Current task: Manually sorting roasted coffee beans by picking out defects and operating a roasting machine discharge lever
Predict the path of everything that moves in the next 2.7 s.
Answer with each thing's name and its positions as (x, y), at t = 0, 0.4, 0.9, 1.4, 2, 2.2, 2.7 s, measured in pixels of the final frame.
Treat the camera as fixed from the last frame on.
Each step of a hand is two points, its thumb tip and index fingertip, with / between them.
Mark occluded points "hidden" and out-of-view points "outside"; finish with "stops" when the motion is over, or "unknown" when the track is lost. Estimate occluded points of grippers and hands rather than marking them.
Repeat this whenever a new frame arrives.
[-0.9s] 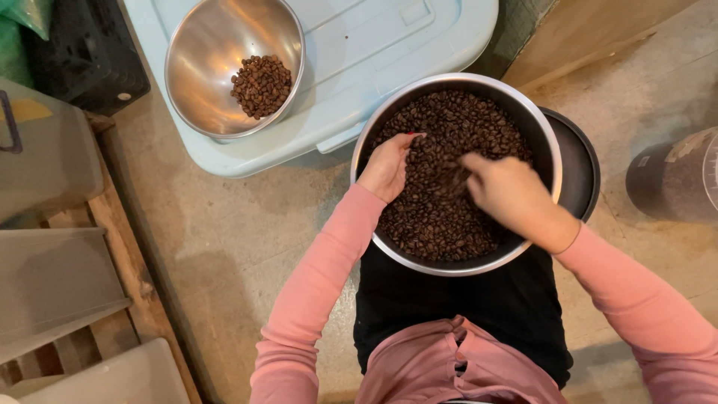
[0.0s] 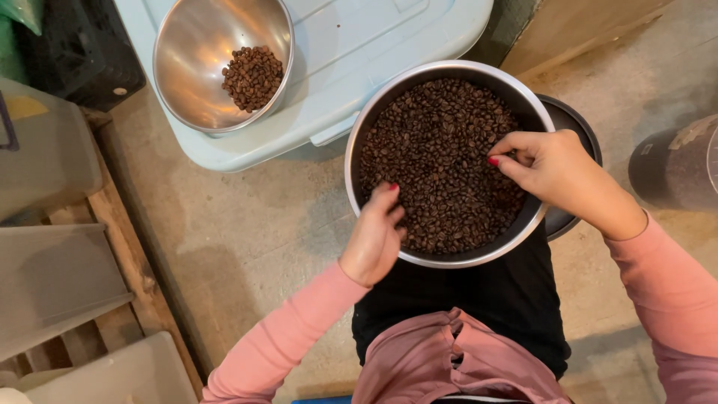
roasted coffee bean: hidden (441, 172) (440, 166) (471, 163) hidden hidden hidden
left hand: (396, 190)/(395, 177) (407, 163)/(412, 170) (401, 174)/(429, 170) (400, 144)/(403, 162) (410, 143)/(438, 143) stops
right hand: (503, 163)/(497, 160) (457, 176)/(446, 171) (452, 168)/(448, 170) (478, 147)/(471, 164) (502, 131)/(487, 129) (503, 138)/(489, 134) (495, 142)/(485, 130)

